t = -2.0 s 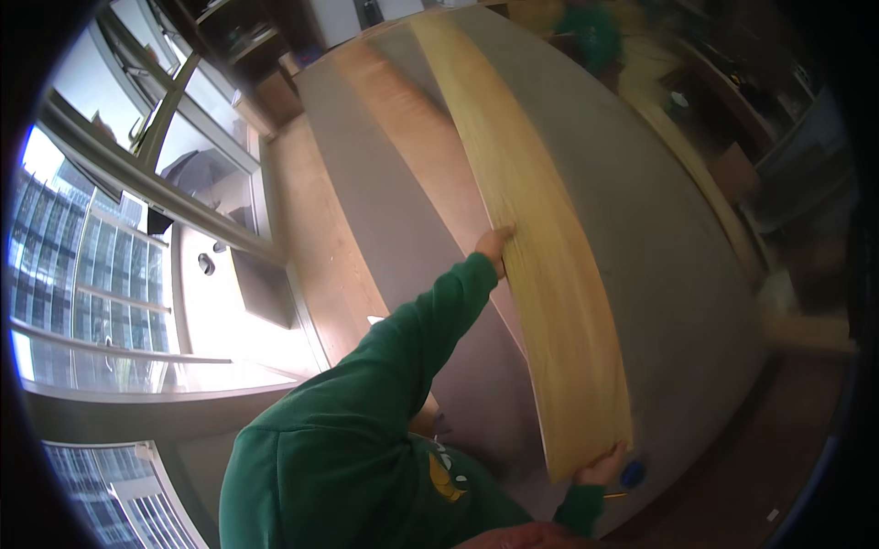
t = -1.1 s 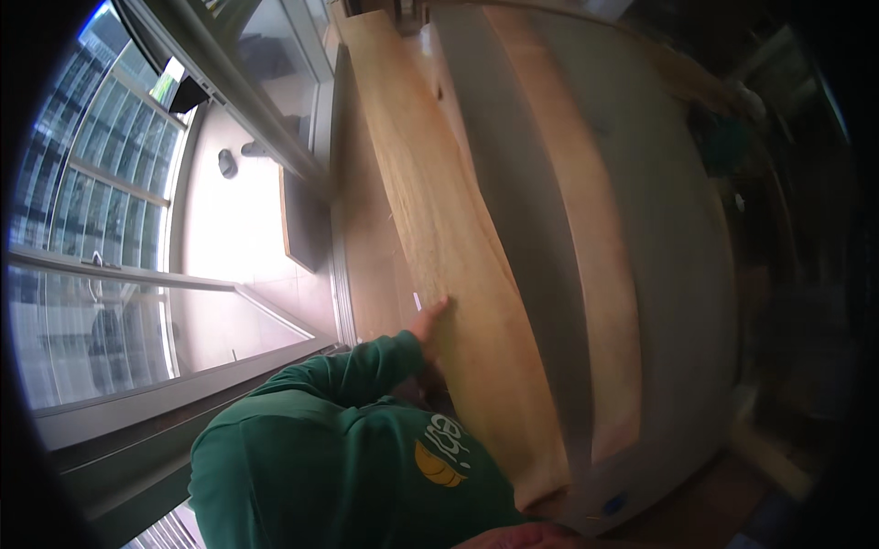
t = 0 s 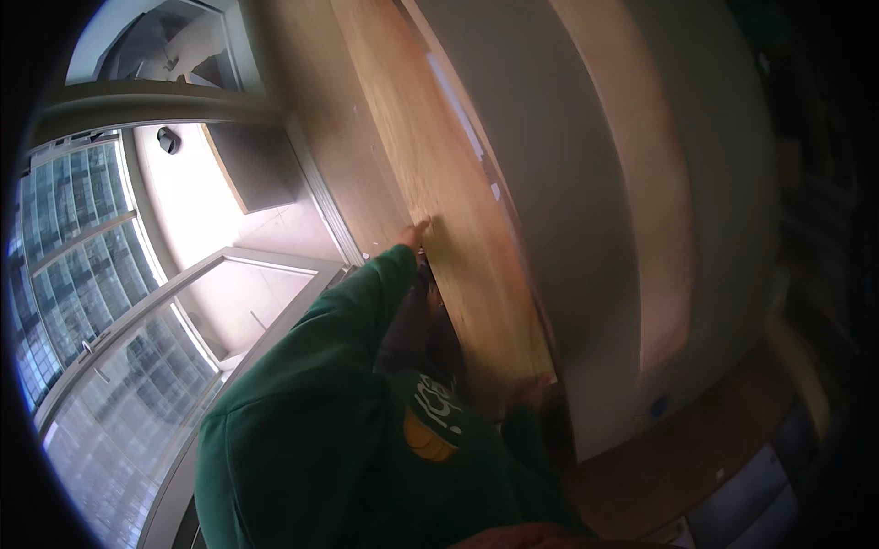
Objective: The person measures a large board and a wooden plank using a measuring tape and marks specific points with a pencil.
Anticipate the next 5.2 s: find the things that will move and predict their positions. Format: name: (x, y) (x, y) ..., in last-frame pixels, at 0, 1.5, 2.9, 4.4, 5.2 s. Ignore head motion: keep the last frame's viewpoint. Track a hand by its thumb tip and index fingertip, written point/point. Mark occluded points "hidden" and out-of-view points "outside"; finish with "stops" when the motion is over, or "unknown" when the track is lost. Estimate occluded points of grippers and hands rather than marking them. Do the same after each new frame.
yellowish wooden plank: (446, 192) hidden (444, 105) stops
reddish plywood plank: (652, 165) (652, 165) (652, 165) (613, 183) (573, 138)
left hand: (424, 215)/(426, 225) (369, 306)/(354, 296) (399, 216)/(372, 223) (611, 246)/(590, 251) (575, 228)/(559, 211)
right hand: (551, 374)/(530, 374) (496, 275)/(486, 276) (508, 397)/(504, 392) (644, 335)/(651, 333) (608, 359)/(603, 365)

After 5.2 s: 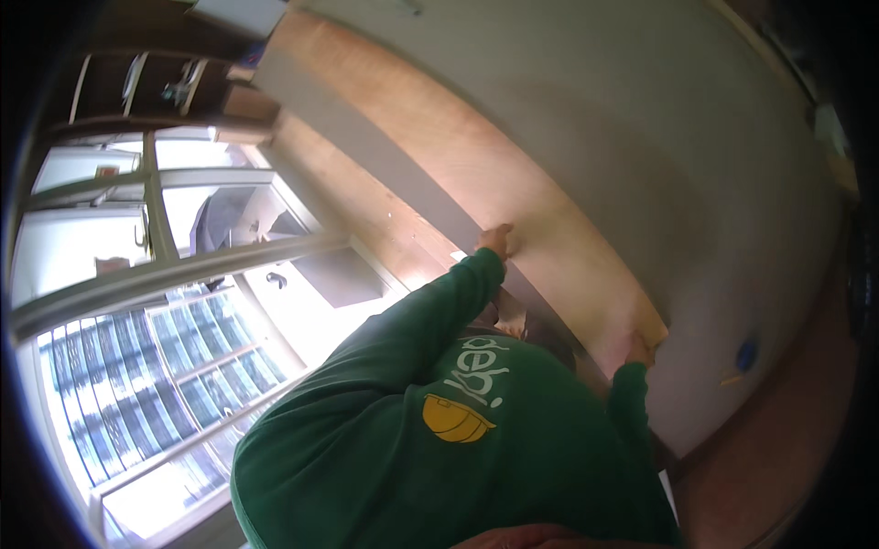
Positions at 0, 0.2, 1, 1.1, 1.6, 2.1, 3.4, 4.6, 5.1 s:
reddish plywood plank: (474, 167) (480, 166) (471, 129) (466, 132) (465, 134) (439, 145) (465, 164) (550, 179) (698, 233)
left hand: (511, 228)/(504, 223) (506, 225)/(495, 227) (512, 238)/(513, 224) (502, 236)/(502, 224) (487, 231)/(486, 216) (460, 238)/(461, 233) (459, 263)/(475, 264) (542, 228)/(562, 233) (699, 288)/(692, 291)
right hand: (635, 327)/(644, 336) (640, 329)/(641, 331) (595, 258)/(622, 244) (593, 266)/(620, 255) (618, 332)/(628, 329) (609, 323)/(628, 325) (607, 362)/(601, 371) (623, 445)/(609, 440) (583, 478)/(573, 460)

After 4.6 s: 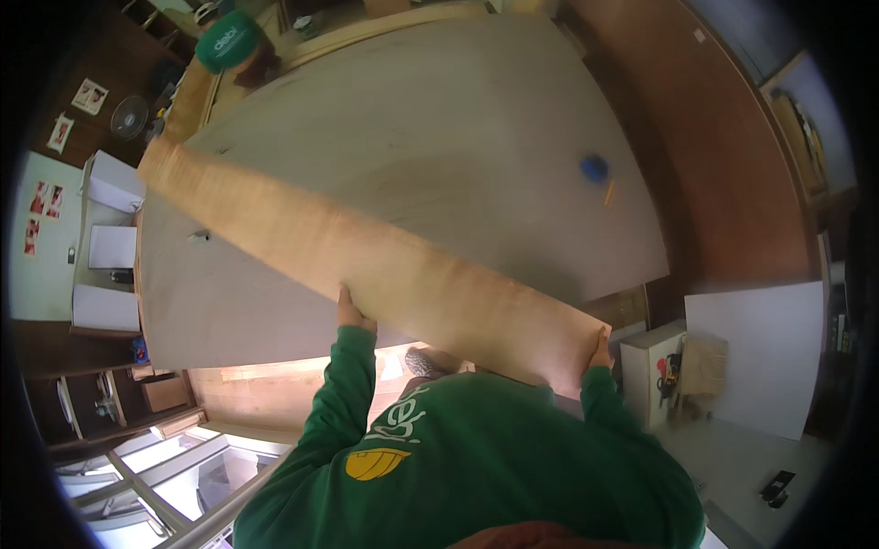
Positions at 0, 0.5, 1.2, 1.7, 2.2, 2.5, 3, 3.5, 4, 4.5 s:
reddish plywood plank: (364, 261) (503, 170) (558, 188) (586, 211) (585, 210) (588, 210) (585, 199) (590, 192) (577, 192) (578, 194)
large gray board: (350, 172) (350, 172) (350, 172) (350, 172) (350, 172) (350, 172) (350, 172) (377, 184) (377, 169) (372, 149)
left hand: (342, 284)/(361, 274) (481, 192)/(489, 199) (524, 188)/(528, 197) (469, 238)/(469, 245) (445, 229)/(449, 237) (531, 245)/(529, 233) (543, 226)/(559, 207) (531, 223)/(545, 213) (480, 236)/(500, 216) (391, 232)/(406, 212)
right hand: (604, 331)/(599, 344) (618, 386)/(600, 390) (607, 395)/(587, 395) (644, 390)/(623, 393) (655, 386)/(637, 390) (659, 389)/(645, 390) (662, 388)/(644, 386) (668, 390)/(651, 388) (647, 389)/(630, 389) (645, 389)/(627, 391)

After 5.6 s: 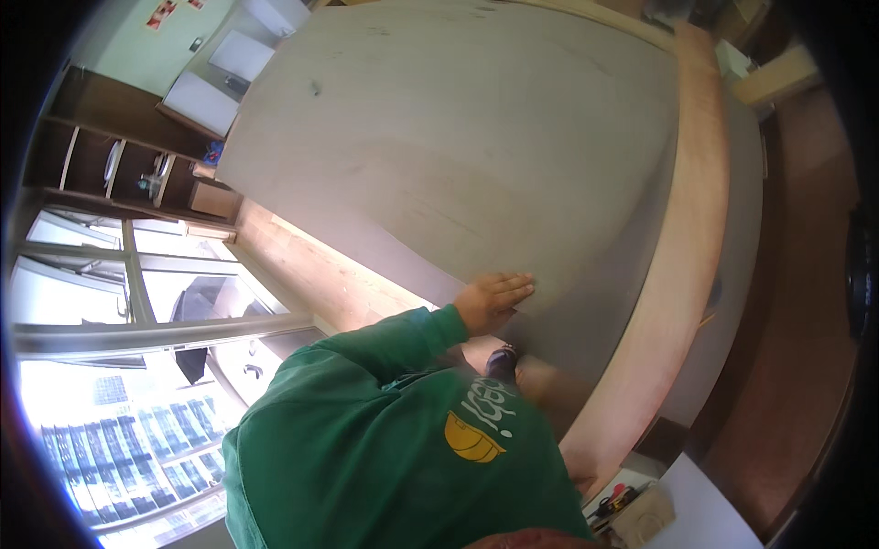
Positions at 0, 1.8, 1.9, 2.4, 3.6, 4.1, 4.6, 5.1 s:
reddish plywood plank: (684, 254) (677, 269) (687, 298) stops
large gray board: (474, 144) (473, 156) (466, 148) (441, 153) (470, 151) (469, 153) (506, 169) (511, 176)
left hand: (508, 307)/(533, 289) (472, 277)/(480, 283) (475, 276)/(481, 282) (424, 232)/(438, 234) (380, 242)/(390, 240) (367, 238)/(376, 235) (412, 253)/(424, 257) (421, 261)/(427, 270)
right hand: (603, 477)/(589, 468) (606, 435)/(597, 435) (591, 386)/(574, 389) (563, 327)/(566, 322) (586, 352)/(588, 340) (545, 351)/(552, 332) (626, 378)/(629, 371) (618, 377)/(629, 373)

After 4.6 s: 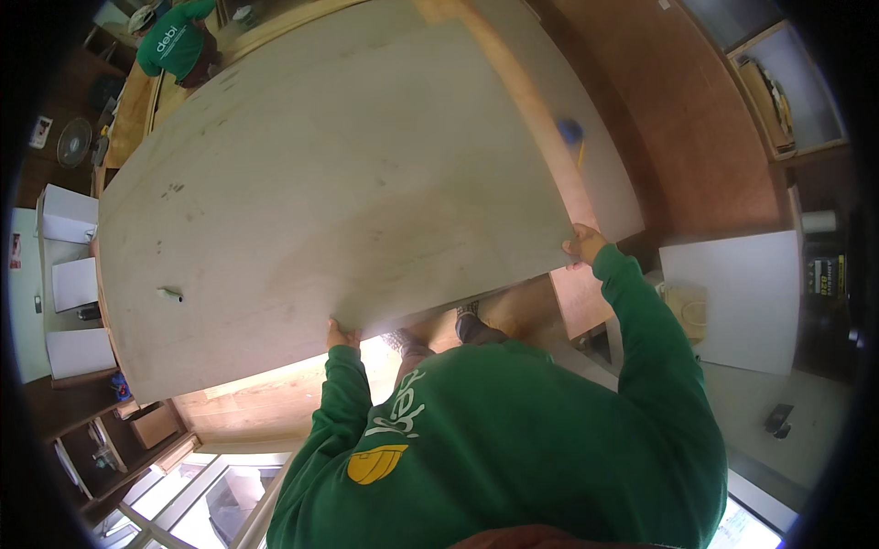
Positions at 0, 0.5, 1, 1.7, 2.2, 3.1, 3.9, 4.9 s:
large gray board: (336, 192) (354, 188) (354, 171) (368, 177) (276, 209) stops
blue tape measure: (569, 132) (569, 132) (569, 132) (569, 132) (569, 132) (565, 119) (363, 364) (186, 460)
yellow pencil: (581, 155) (581, 155) (581, 155) (581, 155) hidden hidden hidden (201, 415)
left hand: (328, 319)/(338, 313) (339, 317)/(350, 320) (342, 310)/(355, 315) (345, 320)/(361, 338) (357, 442)/(343, 426) (389, 384)/(379, 390) (350, 399)/(328, 373) (206, 453)/(191, 435)
right hand: (563, 243)/(561, 237) (558, 251)/(562, 241) (558, 233)/(564, 220) (573, 209)/(580, 206) (560, 151)/(568, 146) (562, 133)/(566, 108) (388, 321)/(384, 326) (194, 437)/(197, 432)

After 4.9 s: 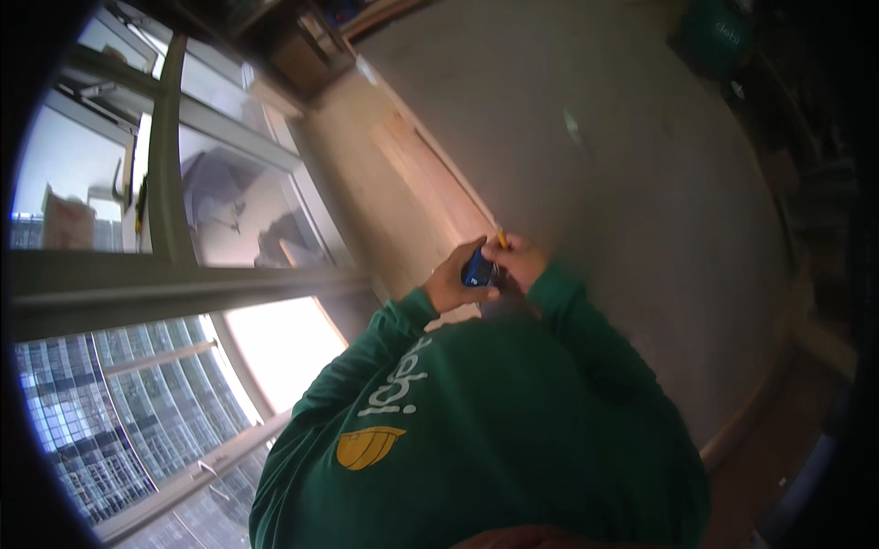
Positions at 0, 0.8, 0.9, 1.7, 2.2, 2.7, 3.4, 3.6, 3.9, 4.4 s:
blue tape measure: (478, 269) (357, 166) (344, 162) (382, 136) (467, 181) (416, 117) (466, 137) (470, 139) (478, 141) (477, 144)
yellow pencil: (503, 240) (634, 185) (627, 192) (568, 238) (536, 262) (603, 352) (616, 350) stops
left hand: (493, 296)/(479, 237) (369, 176)/(381, 171) (362, 166)/(362, 171) (398, 142)/(399, 147) (474, 191)/(476, 192) (424, 125)/(424, 128) (473, 145)/(470, 148) (475, 147)/(473, 150) (483, 148)/(481, 152) (480, 149)/(480, 155)
right hand: (485, 248)/(489, 249) (641, 178)/(641, 191) (667, 231)/(662, 244) (509, 317)/(515, 319) (536, 244)/(525, 243) (603, 334)/(598, 334) (614, 337)/(610, 333) stops

